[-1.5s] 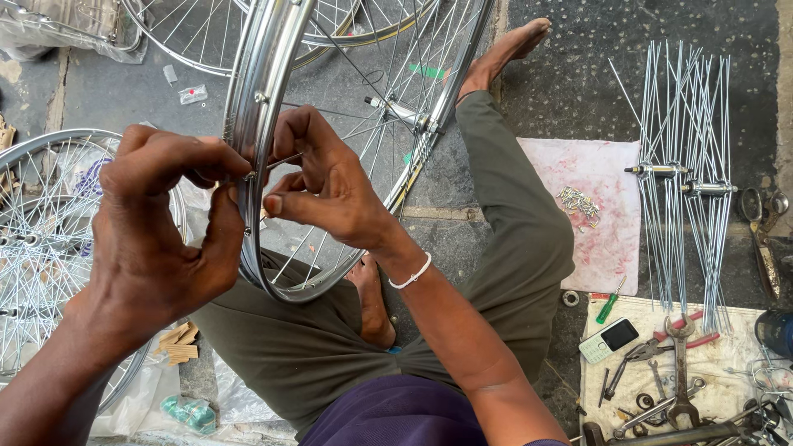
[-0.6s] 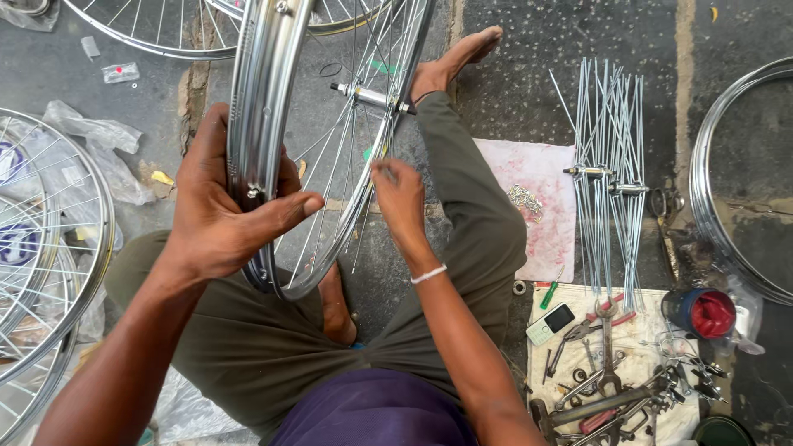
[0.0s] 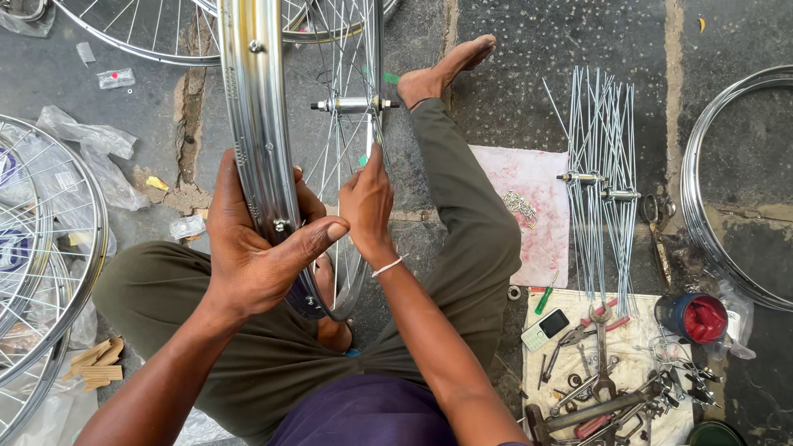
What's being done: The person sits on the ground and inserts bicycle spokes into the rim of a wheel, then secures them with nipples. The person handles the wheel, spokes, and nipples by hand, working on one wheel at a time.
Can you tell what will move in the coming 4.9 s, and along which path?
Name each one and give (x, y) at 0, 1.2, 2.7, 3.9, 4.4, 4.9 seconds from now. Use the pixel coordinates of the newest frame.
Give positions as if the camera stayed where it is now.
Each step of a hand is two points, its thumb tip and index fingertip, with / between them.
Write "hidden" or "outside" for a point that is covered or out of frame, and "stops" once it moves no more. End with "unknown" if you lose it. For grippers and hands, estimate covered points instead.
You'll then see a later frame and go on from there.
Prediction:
partly laced chrome bicycle wheel: (316, 118) (311, 143) (267, 117) (261, 125) (318, 124) (360, 120)
left hand: (337, 226)/(287, 172) (317, 214)/(287, 148) (368, 236)/(348, 164) (369, 229)/(347, 168) (280, 188)/(289, 132) (251, 175)/(266, 135)
right hand: (361, 165)/(374, 144) (508, 175)/(515, 166) (315, 203)/(271, 175) (316, 201)/(258, 165) (343, 185)/(326, 154) (284, 194)/(270, 165)

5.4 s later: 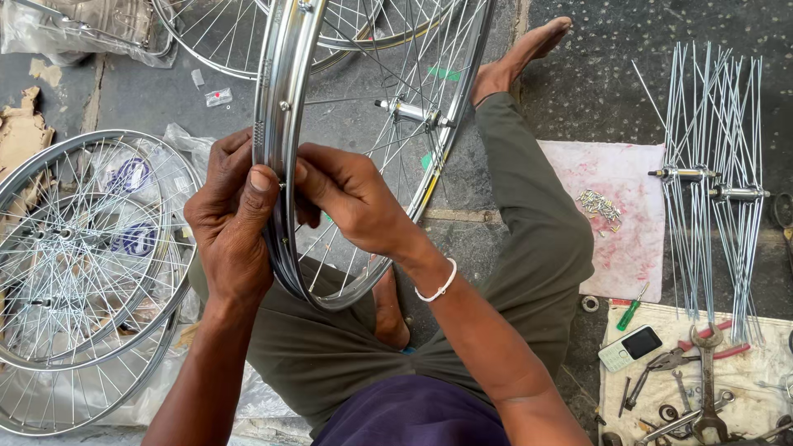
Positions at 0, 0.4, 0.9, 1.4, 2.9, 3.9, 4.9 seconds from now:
partly laced chrome bicycle wheel: (374, 118) (372, 120) (365, 120) (363, 114) (345, 78) (299, 127) (286, 138)
left hand: (258, 182)/(277, 144) (265, 179)/(275, 144) (257, 183)/(270, 144) (265, 229)/(289, 229) (359, 259)/(346, 191) (371, 237)/(346, 168) (383, 236)/(349, 163)
right hand: (296, 187)/(282, 163) (320, 153)/(291, 167) (305, 187)/(288, 173) (378, 187)/(374, 162) (550, 200)/(566, 213) (337, 202)/(309, 171) (322, 196)/(290, 184)

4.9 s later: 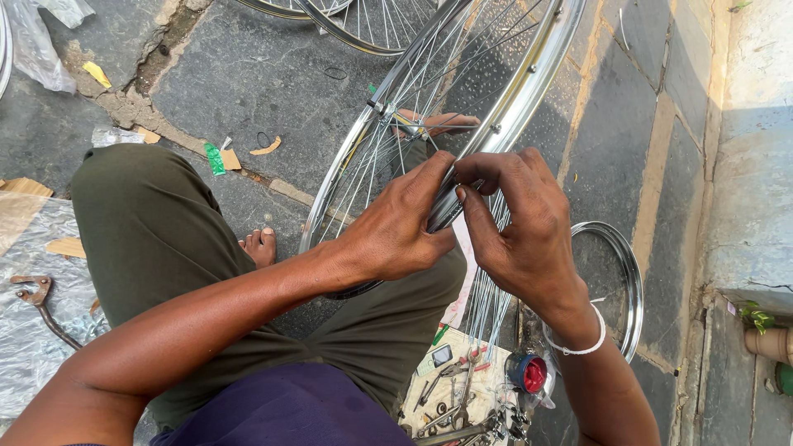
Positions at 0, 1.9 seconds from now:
left hand: (448, 233)/(456, 168) (395, 108)/(438, 69)
right hand: (465, 187)/(464, 168) (533, 47)/(556, 23)

